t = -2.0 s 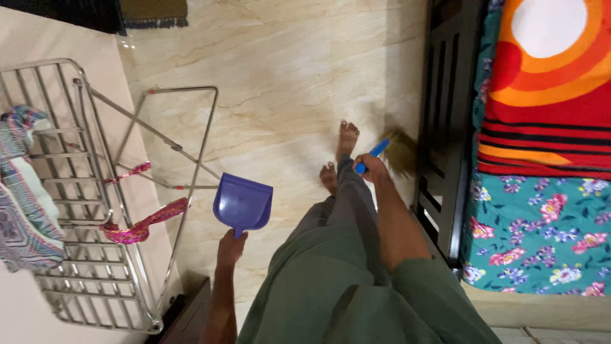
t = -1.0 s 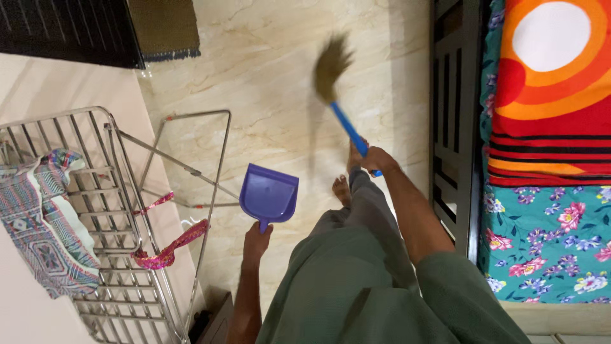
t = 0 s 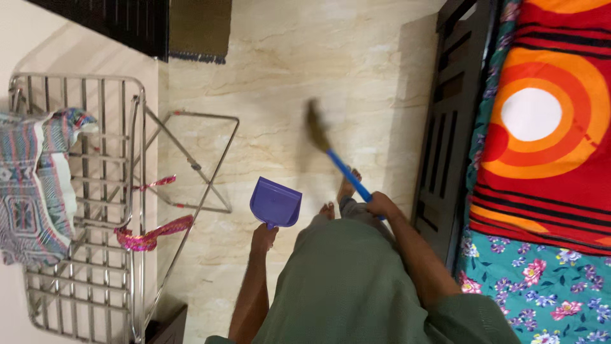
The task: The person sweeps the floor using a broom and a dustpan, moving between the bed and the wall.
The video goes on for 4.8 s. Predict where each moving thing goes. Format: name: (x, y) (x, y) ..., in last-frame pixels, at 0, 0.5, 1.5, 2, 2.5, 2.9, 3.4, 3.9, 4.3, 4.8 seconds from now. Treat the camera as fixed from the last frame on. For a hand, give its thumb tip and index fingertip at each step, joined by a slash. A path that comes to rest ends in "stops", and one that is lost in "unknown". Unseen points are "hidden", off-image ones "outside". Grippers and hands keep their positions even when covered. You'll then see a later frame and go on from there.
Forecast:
grass broom with blue handle: (334, 158) (398, 98) outside outside outside outside outside outside outside outside
purple plastic dustpan: (276, 204) (289, 164) (310, 44) (304, 38) outside outside outside outside outside outside
left hand: (278, 225)/(274, 230) (293, 184)/(286, 188) (309, 68)/(300, 71) (307, 55)/(298, 63) outside outside outside outside outside outside
right hand: (366, 209)/(370, 209) (405, 182)/(406, 180) (443, 84)/(447, 71) (413, 20)/(409, 22) outside outside outside outside outside outside

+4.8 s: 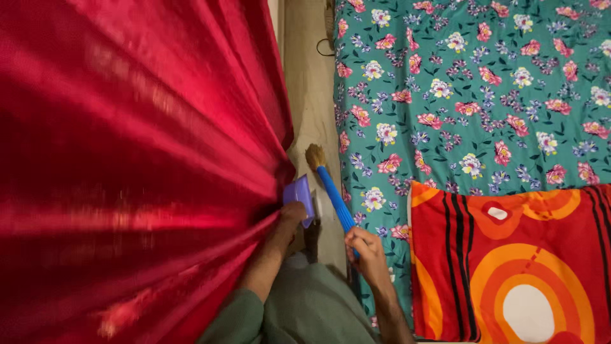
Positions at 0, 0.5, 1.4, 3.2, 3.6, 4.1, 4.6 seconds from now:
grass broom with blue handle: (326, 178) (316, 87) outside outside (300, 14) (299, 9) (300, 6)
purple plastic dustpan: (299, 199) (295, 145) (294, 54) (291, 9) (292, 23) stops
black neckband earphones: (325, 48) (325, 48) (325, 48) (325, 48) (325, 45) (321, 45) (315, 16)
left hand: (306, 214)/(301, 210) (302, 157)/(299, 159) (301, 61)/(298, 63) (308, 7)/(309, 14) (304, 15)/(303, 27) stops
right hand: (353, 240)/(348, 246) (345, 133)/(340, 141) outside outside (316, 40)/(318, 42) (309, 40)/(311, 43) (311, 10)/(313, 10)

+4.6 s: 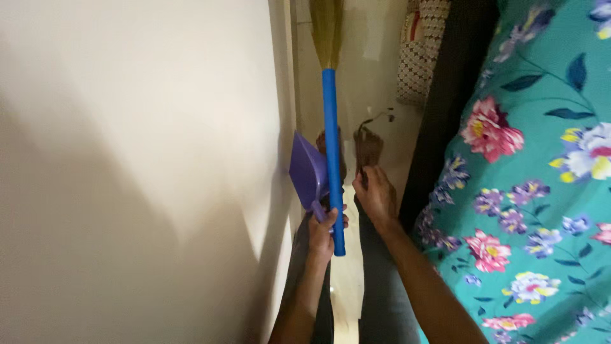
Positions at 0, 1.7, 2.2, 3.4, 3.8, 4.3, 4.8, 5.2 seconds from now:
grass broom with blue handle: (329, 91) (377, 165) (460, 292) hidden hidden hidden hidden hidden
purple plastic dustpan: (308, 174) (310, 258) (288, 326) outside outside hidden hidden hidden
black neckband earphones: (368, 143) outside stops
left hand: (337, 209)/(337, 199) (361, 283)/(362, 273) outside outside outside unknown
right hand: (358, 174)/(364, 169) outside outside unknown

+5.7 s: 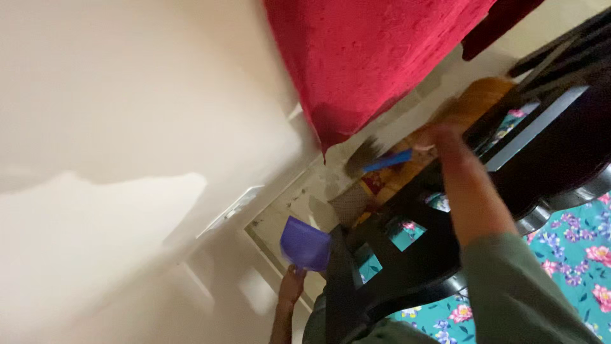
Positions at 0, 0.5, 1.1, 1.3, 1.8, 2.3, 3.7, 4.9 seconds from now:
grass broom with blue handle: (377, 164) (382, 166) (417, 135) (415, 121) (353, 167) (341, 189) (274, 252) (315, 339)
purple plastic dustpan: (305, 246) (305, 259) (279, 289) (285, 293) (286, 282) (280, 289) (283, 326) outside
left hand: (306, 263)/(296, 259) (310, 281)/(308, 274) (325, 303)/(313, 300) (328, 306)/(317, 303) (325, 304)/(314, 302) (322, 307)/(311, 307) (297, 341)/(300, 337) outside
right hand: (412, 141)/(422, 142) (460, 154)/(476, 155) (453, 156)/(463, 157) (449, 147)/(454, 145) (389, 186)/(383, 178) (448, 220)/(434, 198) (313, 281)/(311, 274) outside

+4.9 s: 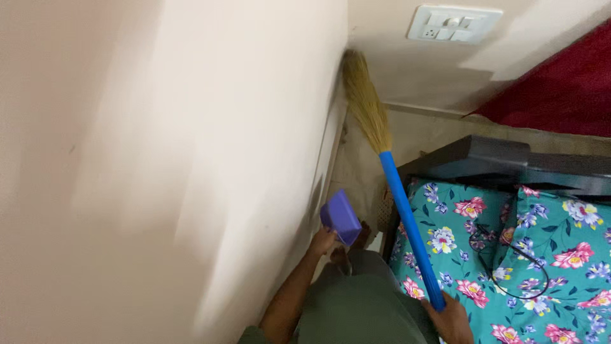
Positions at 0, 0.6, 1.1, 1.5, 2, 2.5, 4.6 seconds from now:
grass broom with blue handle: (389, 164) (479, 124) (374, 171) (427, 158) (480, 137) (445, 127) hidden
purple plastic dustpan: (340, 219) (339, 254) (323, 264) (330, 254) (333, 249) (328, 248) hidden
left hand: (337, 229)/(333, 231) (337, 262)/(334, 261) (323, 276)/(320, 277) (328, 270)/(325, 268) (329, 265)/(324, 259) (328, 261)/(322, 256) unknown
right hand: (421, 300)/(432, 295) (452, 232)/(463, 228) (406, 257)/(414, 250) (410, 325)/(416, 315) (413, 288)/(418, 288) (415, 336)/(421, 339) outside

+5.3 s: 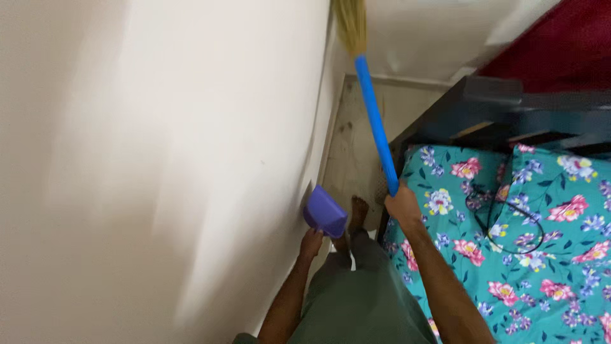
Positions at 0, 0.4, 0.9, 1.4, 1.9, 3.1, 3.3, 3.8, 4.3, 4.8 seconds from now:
grass broom with blue handle: (363, 69) (382, 132) (373, 137) (397, 104) (375, 104) (350, 166) (347, 202) (340, 259) (343, 323) outside
purple plastic dustpan: (325, 212) (325, 208) (326, 201) (331, 195) (327, 194) (314, 240) (309, 255) (301, 298) (297, 337) outside
left hand: (322, 227)/(322, 229) (322, 224)/(319, 223) (320, 223)/(318, 224) (326, 214)/(323, 213) (323, 213)/(320, 215) (311, 256)/(307, 259) (309, 272)/(303, 276) (302, 317)/(297, 319) outside outside
right hand: (392, 194)/(397, 185) (383, 219)/(385, 225) (374, 187)/(376, 194) (393, 166)/(394, 176) (380, 144)/(382, 148) (377, 198)/(378, 194) (372, 237)/(373, 232) (364, 300)/(365, 298) outside outside

